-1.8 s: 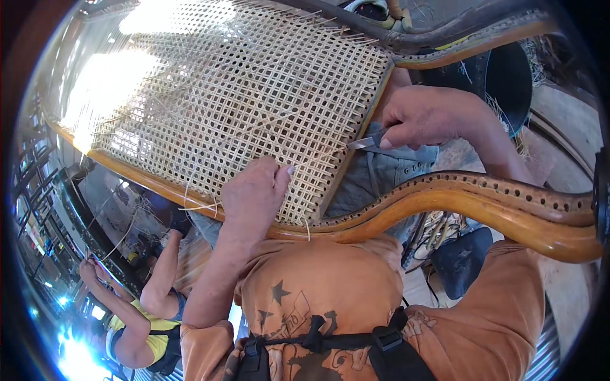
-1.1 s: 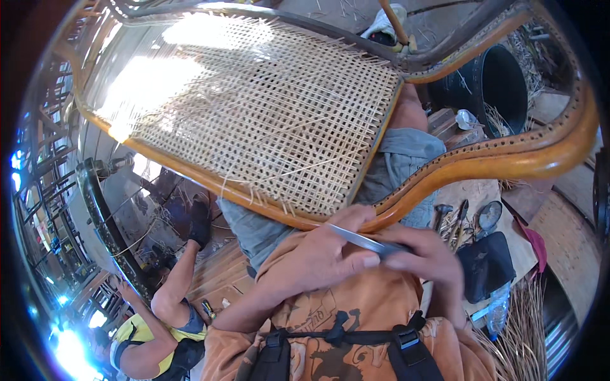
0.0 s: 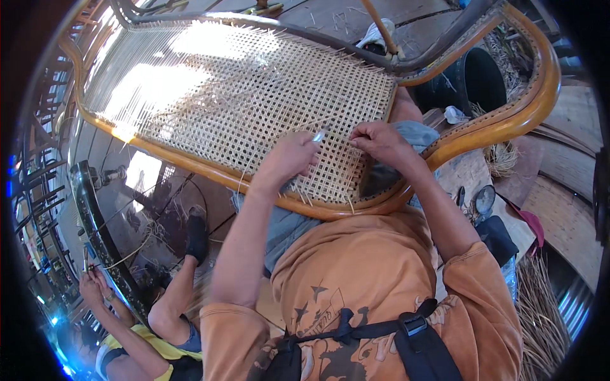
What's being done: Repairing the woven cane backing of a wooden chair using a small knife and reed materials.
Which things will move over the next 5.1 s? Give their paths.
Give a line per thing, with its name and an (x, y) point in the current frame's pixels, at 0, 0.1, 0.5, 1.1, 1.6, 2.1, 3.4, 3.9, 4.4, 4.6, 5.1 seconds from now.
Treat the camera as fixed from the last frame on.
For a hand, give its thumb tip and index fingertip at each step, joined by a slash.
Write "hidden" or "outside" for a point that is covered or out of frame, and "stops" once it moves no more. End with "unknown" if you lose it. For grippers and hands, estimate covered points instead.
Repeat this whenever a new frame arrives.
small knife with dark wrapped handle: (305, 148) (294, 155) (294, 147) (317, 139) (296, 147) (284, 155) (297, 163) (269, 153) (285, 168) (283, 166) (281, 172)
thin cane strand: (347, 140) (344, 144) (345, 151) (342, 150) (340, 149) (335, 156) (344, 161) (325, 159) (330, 162) (341, 160) (338, 163)
left hand: (315, 144)/(319, 153) (304, 151)/(298, 156) (319, 148)/(315, 149) (334, 149)/(329, 148) (323, 153)/(309, 153) (316, 157)/(307, 159) (320, 167)/(316, 167) (302, 154)/(287, 155) (306, 166)/(287, 171) (300, 168)/(286, 172) (294, 173)/(283, 171)
right hand: (351, 142)/(353, 141) (350, 147)/(350, 145) (353, 150)/(353, 151) (350, 155)/(351, 151) (348, 155)/(351, 152) (338, 157)/(344, 160) (343, 163)/(352, 163) (346, 159)/(346, 155) (346, 162)/(348, 155) (359, 154)/(358, 151) (358, 158)/(363, 157)

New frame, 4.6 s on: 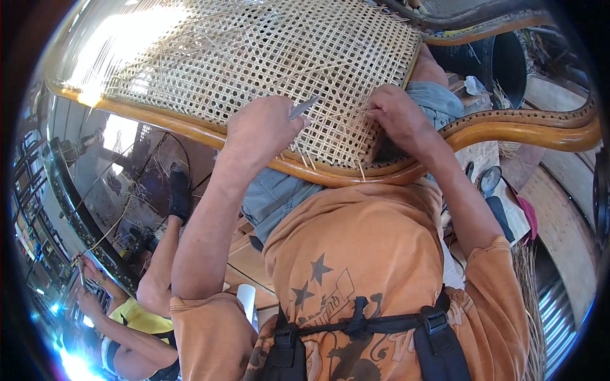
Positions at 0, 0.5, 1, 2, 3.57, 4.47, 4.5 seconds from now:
small knife with dark wrapped handle: (281, 118) (278, 126) (253, 158) (286, 115) (264, 113) (279, 106) (263, 105)
thin cane strand: (351, 115) (347, 117) (325, 124) (346, 111) (340, 114) (339, 112) (331, 112)
left hand: (303, 122)/(284, 125) (294, 128)/(281, 124) (267, 159)/(261, 153) (304, 114)/(282, 121) (308, 113)/(295, 112) (308, 112)/(297, 115) (302, 112)/(289, 115)
right hand: (374, 112)/(373, 107) (374, 116)/(379, 116) (366, 112)/(372, 104) (351, 122)/(357, 118) (352, 115)/(355, 118) (347, 116)/(346, 109) (346, 113)/(345, 105)

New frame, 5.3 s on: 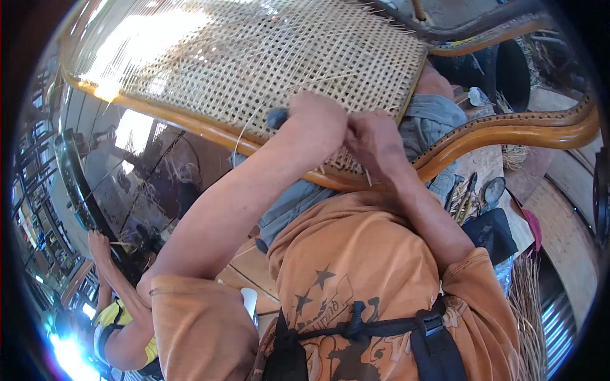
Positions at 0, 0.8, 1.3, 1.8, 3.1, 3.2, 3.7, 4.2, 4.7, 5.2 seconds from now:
small knife with dark wrapped handle: (299, 121) (269, 116) (289, 125) (256, 160) (278, 131) (276, 134) (256, 128) (224, 167) (264, 125) (272, 130)
thin cane strand: (348, 130) (322, 120) (342, 114) (314, 138) (336, 126) (338, 127) (322, 131) (290, 134) (325, 135) (329, 132)
left hand: (325, 128)/(320, 129) (290, 122)/(270, 126) (307, 127)/(292, 127) (273, 155)/(265, 157) (302, 137)/(304, 136) (302, 137)/(304, 138) (303, 128)/(283, 132) (251, 154)/(235, 162) (291, 131)/(286, 134) (300, 138)/(296, 140)
right hand: (348, 131)/(351, 134) (348, 133)/(344, 126) (356, 130)/(357, 129) (351, 123)/(354, 118) (349, 136)/(349, 132) (349, 135)/(350, 131) (342, 133)/(344, 131) (323, 119)/(329, 118) (336, 138)/(338, 143) (338, 139)/(340, 139)

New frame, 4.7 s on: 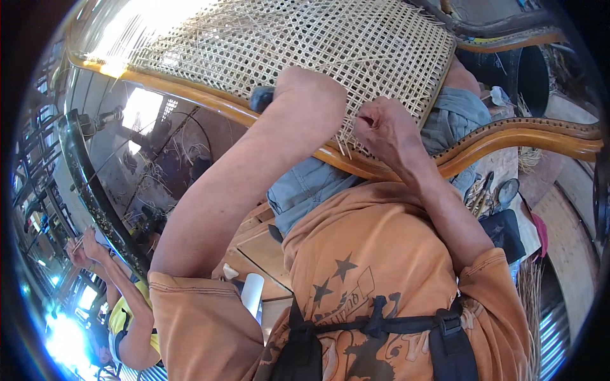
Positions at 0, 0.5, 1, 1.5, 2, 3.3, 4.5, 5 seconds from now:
small knife with dark wrapped handle: (290, 103) (298, 109) (252, 125) (255, 129) (281, 96) (307, 99) (241, 138) (262, 121)
thin cane strand: (353, 118) (357, 116) (322, 109) (315, 114) (348, 107) hidden (311, 108) (325, 117)
left hand: (319, 111)/(313, 114) (327, 120)/(322, 121) (297, 120)/(274, 124) (308, 129)/(279, 132) (308, 109)/(303, 108) (326, 120)/(321, 116) (280, 131)/(257, 130) (292, 115)/(286, 120)
right hand: (365, 123)/(366, 128) (366, 124)/(368, 125) (349, 113)/(348, 106) (325, 121)/(326, 115) (352, 122)/(354, 125) (346, 120)/(344, 120) (331, 91)/(329, 90) (339, 122)/(343, 127)

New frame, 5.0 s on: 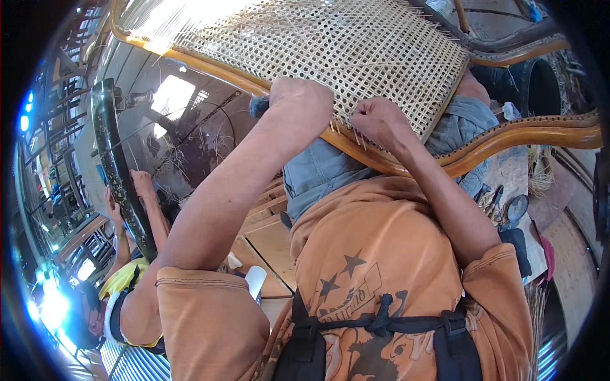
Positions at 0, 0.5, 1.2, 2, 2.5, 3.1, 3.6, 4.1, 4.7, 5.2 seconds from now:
small knife with dark wrapped handle: (289, 109) (310, 106) (279, 120) (274, 119) (285, 102) (279, 104) (269, 119) (276, 122) (282, 134) (285, 119)
thin cane strand: (345, 114) (356, 107) (330, 113) (330, 114) (337, 113) (337, 113) (330, 114) stops
left hand: (315, 106)/(310, 111) (328, 116)/(325, 117) (310, 112)/(285, 120) (304, 113)/(293, 116) (315, 108)/(306, 107) (314, 113)/(306, 111) (301, 115)/(284, 119) (309, 116)/(291, 120) (308, 127)/(291, 136) (311, 117)/(304, 120)
right hand: (358, 120)/(361, 126) (352, 121)/(356, 129) (345, 116)/(351, 111) (345, 117)/(346, 124) (348, 119)/(351, 128) (348, 119)/(353, 129) (345, 113)/(349, 118) (347, 118)/(348, 118) (342, 116)/(344, 118) (342, 115)/(339, 119)

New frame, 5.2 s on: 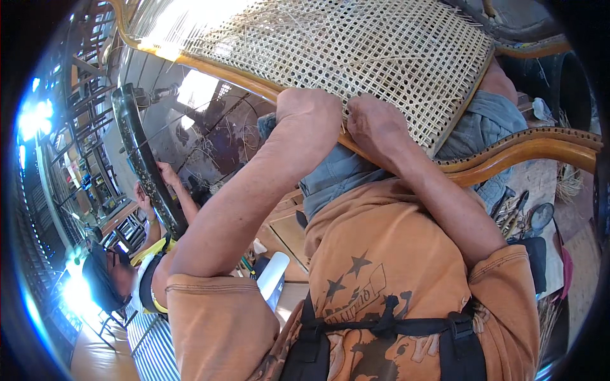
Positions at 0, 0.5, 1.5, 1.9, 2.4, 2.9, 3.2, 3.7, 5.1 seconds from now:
small knife with dark wrapped handle: (296, 121) (295, 103) (290, 113) (276, 123) (281, 135) (304, 128) (312, 125) (311, 135) (326, 182)
thin cane strand: (345, 114) (349, 107) (345, 112) (333, 112) (324, 116) (337, 116) (336, 117) (344, 121) (335, 118)
left hand: (322, 118)/(316, 120) (318, 116)/(319, 114) (336, 108)/(314, 111) (323, 109)/(298, 116) (307, 121)/(288, 131) (327, 120)/(313, 128) (331, 119)/(322, 123) (336, 142)/(333, 133) (322, 147)/(342, 159)
right hand: (355, 114)/(354, 117) (357, 112)/(359, 118) (356, 119)/(359, 120) (351, 121)/(354, 115) (409, 120)/(413, 124) (427, 143)/(431, 141) (425, 142)/(429, 139) (426, 142)/(430, 140) (377, 55)/(375, 48)

